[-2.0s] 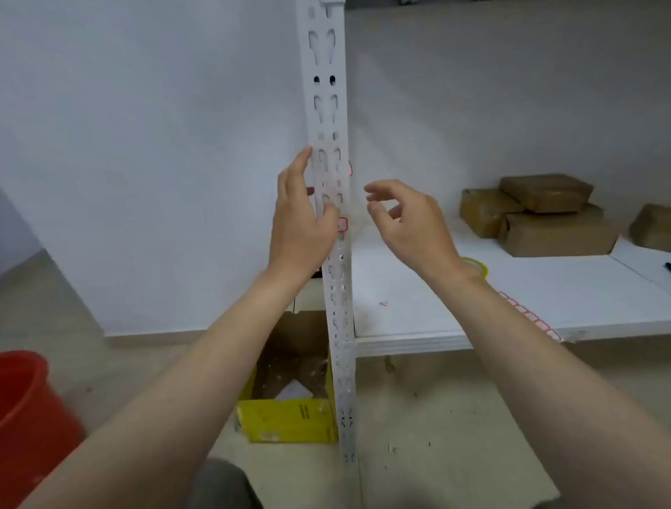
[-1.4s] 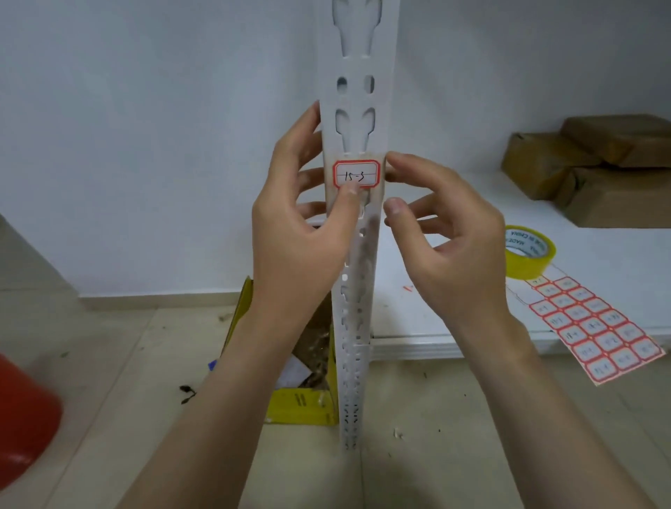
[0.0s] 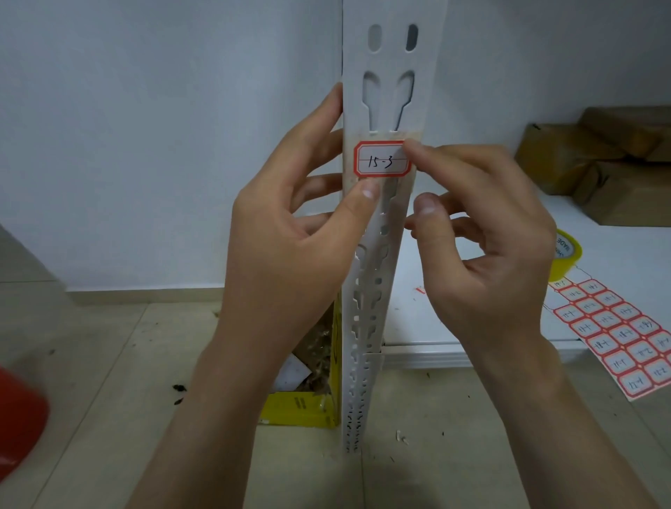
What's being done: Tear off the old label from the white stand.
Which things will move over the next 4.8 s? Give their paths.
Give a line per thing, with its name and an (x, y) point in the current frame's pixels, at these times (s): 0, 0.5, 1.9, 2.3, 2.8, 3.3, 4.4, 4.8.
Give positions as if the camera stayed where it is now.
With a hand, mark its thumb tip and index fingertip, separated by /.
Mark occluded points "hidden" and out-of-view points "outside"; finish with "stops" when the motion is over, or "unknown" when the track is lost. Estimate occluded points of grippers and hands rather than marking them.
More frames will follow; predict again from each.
right hand: (432, 190)/(424, 137) (435, 191)/(428, 135) (438, 194)/(423, 140) (439, 195)/(421, 145) (436, 201)/(422, 146) (432, 206)/(420, 153) (436, 206)/(418, 155) (441, 208)/(420, 158)

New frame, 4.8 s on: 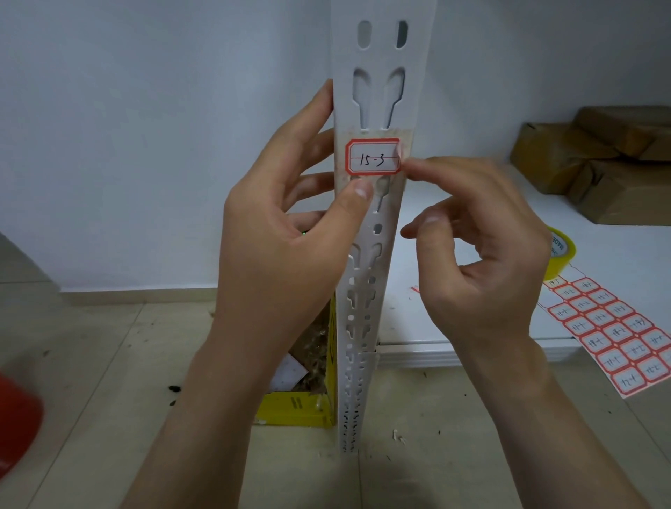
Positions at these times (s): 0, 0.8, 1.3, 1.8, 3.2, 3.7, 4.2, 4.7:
right hand: (433, 207)/(412, 157) (434, 207)/(409, 165) (429, 171)/(427, 152) (410, 149)/(414, 142) (413, 144)/(414, 137) (411, 147)/(405, 146) (407, 150)/(401, 150) (406, 158)/(400, 156)

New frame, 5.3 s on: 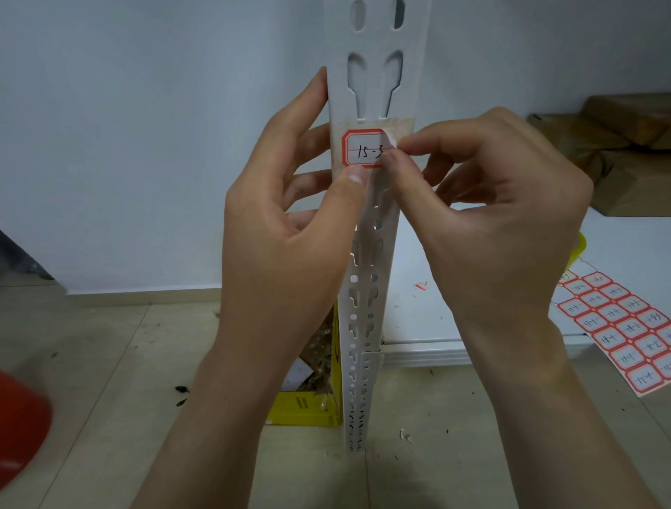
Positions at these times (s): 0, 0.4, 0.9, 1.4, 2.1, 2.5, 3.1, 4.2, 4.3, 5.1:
red-bordered label marked 15-3: (368, 148) (368, 149) (366, 149) (366, 149) (364, 150) (363, 150) (361, 151) (361, 156) stops
left hand: (347, 163)/(323, 76) (347, 164)/(322, 74) (331, 169)/(320, 73) (329, 161)/(320, 73) (345, 155)/(320, 73) (347, 159)/(321, 76) (343, 157)/(320, 74) (333, 165)/(310, 75) stops
right hand: (402, 141)/(411, 147) (402, 146)/(404, 156) (400, 148)/(401, 162) (401, 151)/(402, 165) (395, 157)/(397, 168) (395, 157)/(396, 171) (393, 160)/(394, 174) (390, 165)/(392, 178) (387, 161)/(392, 176) (390, 166)/(392, 179)

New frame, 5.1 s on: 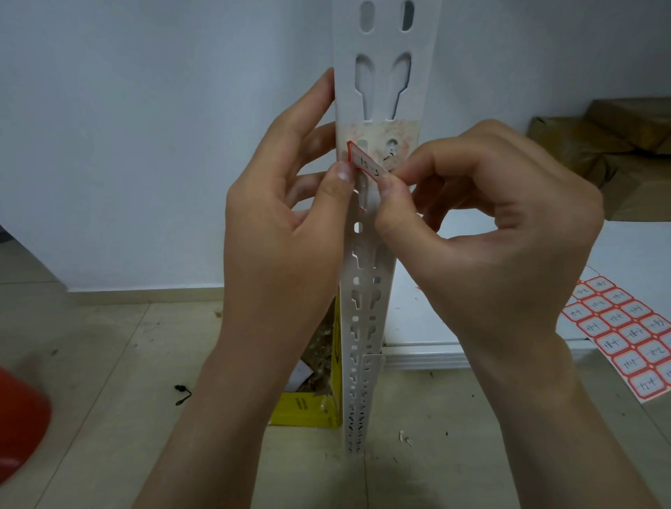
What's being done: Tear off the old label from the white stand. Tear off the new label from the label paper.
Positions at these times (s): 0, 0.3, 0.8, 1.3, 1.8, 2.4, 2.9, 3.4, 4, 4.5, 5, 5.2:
red-bordered label marked 15-3: (366, 163) (364, 165) (365, 169) (415, 184) (483, 303) (462, 333) (465, 332) (468, 331) hidden hidden hidden hidden
yellow tape roll: (579, 255) (579, 255) (579, 255) (579, 255) (579, 255) (579, 255) (579, 255) (579, 255) (579, 255) (588, 253) (605, 242) (616, 244)
sheet of red-bordered labels: (621, 329) (621, 329) (621, 329) (621, 329) (621, 329) (621, 329) (621, 329) (621, 329) (621, 329) (620, 339) (620, 330) (625, 342)
left hand: (337, 166)/(319, 78) (333, 169)/(318, 80) (336, 167)/(320, 77) (341, 159)/(327, 73) (406, 257)/(323, 209) (426, 306)/(351, 250) (436, 335)/(464, 267) (428, 321)/(442, 265) (522, 308)/(546, 289) (546, 263)/(573, 244) (527, 244)/(534, 227) (554, 277)/(546, 263)
right hand: (396, 168)/(397, 181) (390, 172)/(395, 185) (399, 179)/(401, 191) (434, 178)/(444, 187) (473, 296)/(502, 302) (450, 330)/(477, 330) (456, 330)/(472, 329) (459, 331)/(476, 326) (567, 293)/(566, 291) (575, 298)/(569, 278) (572, 304)/(567, 282) (573, 312)/(572, 292)

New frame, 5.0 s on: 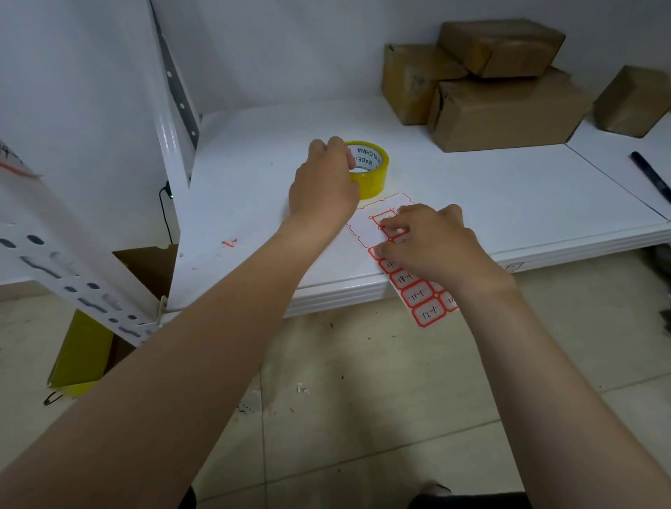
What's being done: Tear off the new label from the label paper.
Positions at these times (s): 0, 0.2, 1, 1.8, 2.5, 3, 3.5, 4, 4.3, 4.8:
sheet of red-bordered labels: (414, 260) (417, 270) (415, 306) (382, 251) (389, 228) (404, 219) (420, 213) (434, 192) (436, 192) (474, 201)
red-bordered label marked 14-3: (385, 217) (385, 217) (386, 256) (381, 195) (396, 169) (417, 165) (447, 161) (467, 152) (462, 155) (404, 144)
left hand: (342, 182)/(348, 163) (369, 215)/(366, 201) (373, 281)/(361, 282) (362, 207)/(367, 210) (363, 172)/(370, 176) (379, 178)/(381, 181) (394, 172)/(395, 179) (421, 172)/(416, 168) (414, 162)/(412, 161) (379, 122)/(393, 139)
right hand: (377, 241)/(382, 218) (378, 248)/(386, 229) (385, 260)/(386, 259) (380, 208)/(378, 197) (390, 161)/(394, 164) (421, 161)/(413, 165) (458, 150)/(452, 159) (482, 145)/(469, 159) (479, 149)/(465, 158) (419, 137)/(410, 147)

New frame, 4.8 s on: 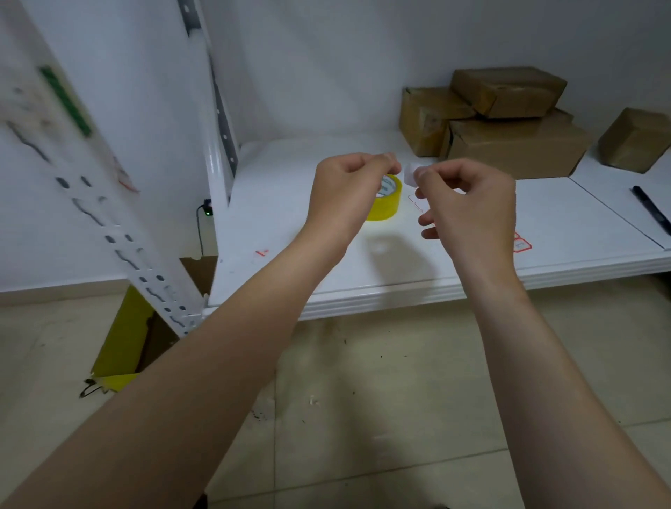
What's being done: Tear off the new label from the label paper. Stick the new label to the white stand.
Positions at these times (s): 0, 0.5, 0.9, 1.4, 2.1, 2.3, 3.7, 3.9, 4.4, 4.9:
red-bordered label marked 14-3: (412, 174) (313, 130) (205, 111) (78, 64) (54, 112) (37, 123) outside stops
left hand: (391, 157)/(402, 171) (274, 129)/(313, 147) (154, 107)/(198, 102) (75, 89)/(84, 77) (15, 110)/(36, 103) (7, 114)/(19, 105) outside outside outside outside
right hand: (424, 170)/(416, 178) (323, 129)/(315, 139) (218, 95)/(207, 108) (116, 104)/(71, 90) (90, 118)/(65, 111) (69, 114)/(44, 117) (36, 101)/(12, 108) (37, 103)/(20, 110) (33, 98)/(3, 103) (19, 94)/outside

